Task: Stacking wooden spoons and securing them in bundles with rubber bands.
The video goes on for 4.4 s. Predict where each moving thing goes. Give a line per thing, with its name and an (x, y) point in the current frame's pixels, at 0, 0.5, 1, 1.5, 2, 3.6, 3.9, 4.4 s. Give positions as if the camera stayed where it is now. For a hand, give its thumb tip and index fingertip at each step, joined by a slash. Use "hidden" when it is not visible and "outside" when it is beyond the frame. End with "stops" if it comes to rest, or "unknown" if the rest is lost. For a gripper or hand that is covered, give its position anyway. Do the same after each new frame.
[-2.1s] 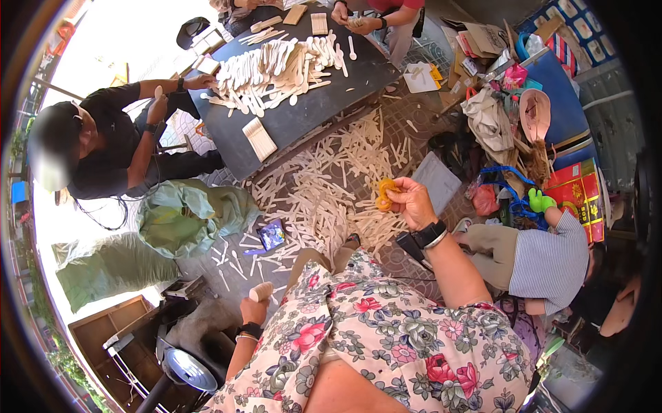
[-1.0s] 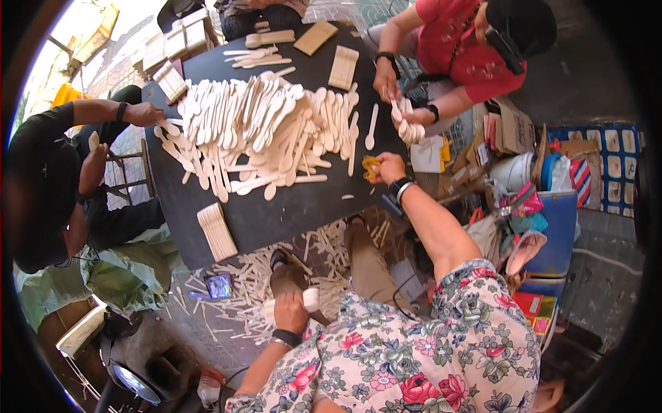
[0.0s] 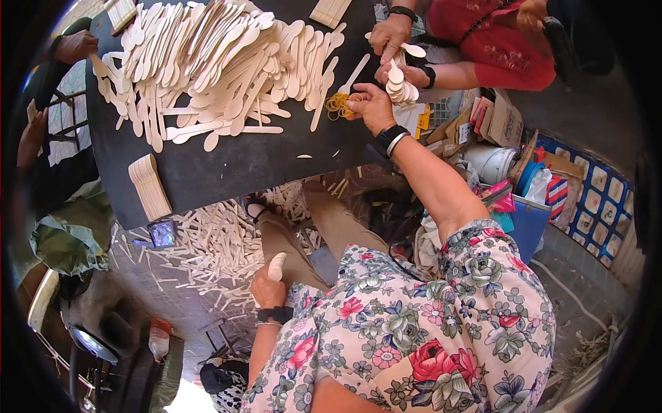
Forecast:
bundle of wooden spoons: (275, 268) (278, 267) (288, 265) (287, 256) (266, 263) (220, 259) (223, 244) (204, 241)
small bunch of yellow rubber bands: (346, 107) (308, 45) outside stops
left hand: (273, 272)/(279, 261) (273, 273)/(281, 260) (286, 270)/(290, 262) (284, 261)/(287, 253) (269, 254)/(264, 250) (217, 254)/(209, 247) (221, 239)/(213, 232) (203, 238)/(199, 233)
right hand: (348, 104)/(352, 90) (319, 41)/(323, 34) outside outside (300, 165)/(297, 164) (337, 153)/(348, 155) (330, 155)/(340, 152) unknown

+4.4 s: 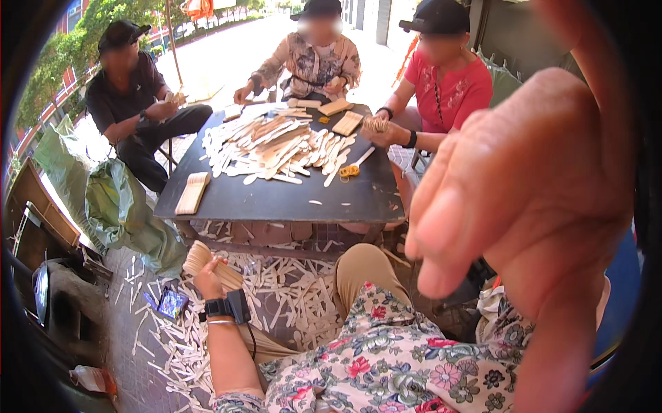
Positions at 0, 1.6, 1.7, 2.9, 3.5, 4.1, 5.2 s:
bundle of wooden spoons: (212, 268) (241, 253) (241, 252) (244, 241) (249, 242) (272, 241) (275, 249)
single yellow rubber band: hidden hidden hidden hidden hidden (294, 214) (293, 231)
left hand: (214, 261)/(213, 257) (247, 244)/(246, 239) (246, 245)/(245, 239) (252, 232)/(249, 226) (259, 233)/(257, 227) (285, 235)/(287, 228) (286, 245)/(290, 231)

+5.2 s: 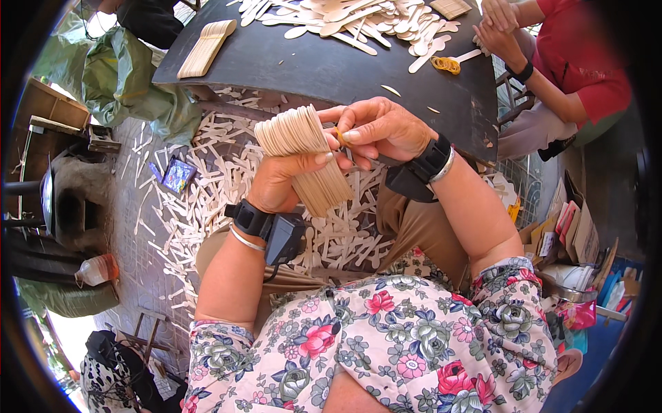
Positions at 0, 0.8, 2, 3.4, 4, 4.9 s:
bundle of wooden spoons: (306, 158) (302, 151) (294, 153) (314, 146) (301, 139) (300, 159)
single yellow rubber band: (341, 137) (342, 123) (332, 134) hidden hidden (322, 134)
left hand: (326, 158)/(336, 132) (326, 152)/(326, 132) (309, 150)/(303, 138) (321, 148)/(313, 139) (312, 144)/(318, 135) (311, 154)/(315, 140)
right hand: (351, 134)/(346, 141) (357, 116)/(351, 125) (323, 178)/(327, 122) (318, 173)/(323, 145) (312, 220)/(309, 214) (341, 130)/(327, 134)

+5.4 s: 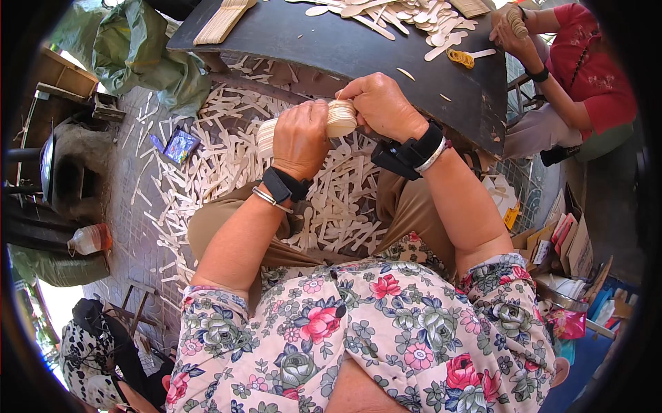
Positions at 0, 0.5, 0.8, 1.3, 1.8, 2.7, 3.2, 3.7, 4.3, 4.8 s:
bundle of wooden spoons: (308, 127) (315, 121) (312, 113) (297, 119) (313, 117) (331, 75) (332, 31) (348, 33) (372, 40) (357, 46)
single yellow rubber band: (332, 116) hidden hidden hidden (297, 96) (305, 72) (306, 17) (327, 22) (351, 27) (337, 32)
left hand: (319, 122)/(325, 107) (320, 122)/(319, 103) (332, 122)/(330, 104) (308, 97)/(318, 91) (298, 80)/(312, 73) (266, 57)/(278, 56) (282, 42)/(311, 34) (293, 43)/(306, 41) (354, 72)/(336, 31) (339, 73)/(331, 41)
right hand: (356, 101)/(339, 101) (348, 112)/(333, 112) (339, 114)/(333, 109) (322, 136)/(316, 133) (336, 137)/(331, 138) (361, 93)/(355, 97) (361, 83)/(349, 85) (377, 70)/(368, 74) (402, 74)/(419, 58) (383, 66)/(396, 56)

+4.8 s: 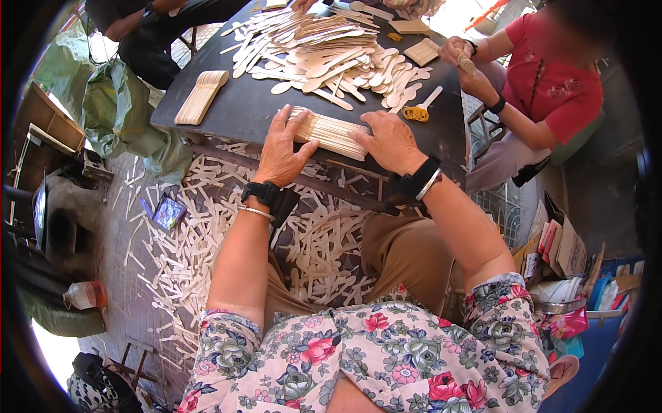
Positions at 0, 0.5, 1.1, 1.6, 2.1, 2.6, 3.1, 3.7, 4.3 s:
few loose wooden spoons: hidden hidden hidden hidden hidden hidden (343, 66) (327, 87) (314, 99)
left hand: (316, 145)/(306, 114) (318, 145)/(302, 116) (319, 149)/(307, 117) (320, 149)/(309, 117) (322, 152)/(310, 118) (324, 154)/(312, 120) (327, 156)/(316, 121) (323, 133)/(297, 107) (296, 118)/(308, 113)
right hand: (355, 135)/(366, 122) (347, 66)/(345, 66) (346, 67)/(343, 66) (352, 77)/(352, 76) (349, 82)/(352, 79) (361, 62)/(363, 60) (360, 63)/(359, 62) (350, 84)/(349, 80) (335, 112)/(332, 91)

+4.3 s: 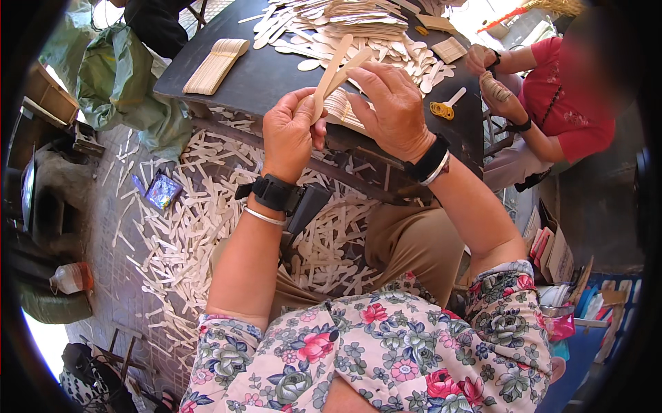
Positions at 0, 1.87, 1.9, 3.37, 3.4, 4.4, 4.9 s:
bundle of wooden spoons: (346, 112) (346, 112) (346, 112) (344, 118) (345, 118) (354, 120) (356, 125)
single yellow rubber band: (338, 109) (338, 109) (338, 109) (321, 108) (321, 108) (334, 120) (337, 126)
few loose wooden spoons: (333, 78) (305, 130) (305, 131) (376, 96) (378, 95) (405, 84) (416, 89)
left hand: (313, 96)/(323, 93) (293, 118)/(305, 116) (293, 118)/(305, 117) (306, 127)/(317, 86) (306, 126)/(318, 87) (313, 140)/(317, 99) (317, 145)/(319, 103)
right hand: (354, 93)/(355, 73) (350, 139)/(334, 139) (349, 140)/(334, 139) (393, 123)/(393, 114) (395, 123)/(395, 114) (416, 112)/(411, 106) (425, 111)/(419, 105)

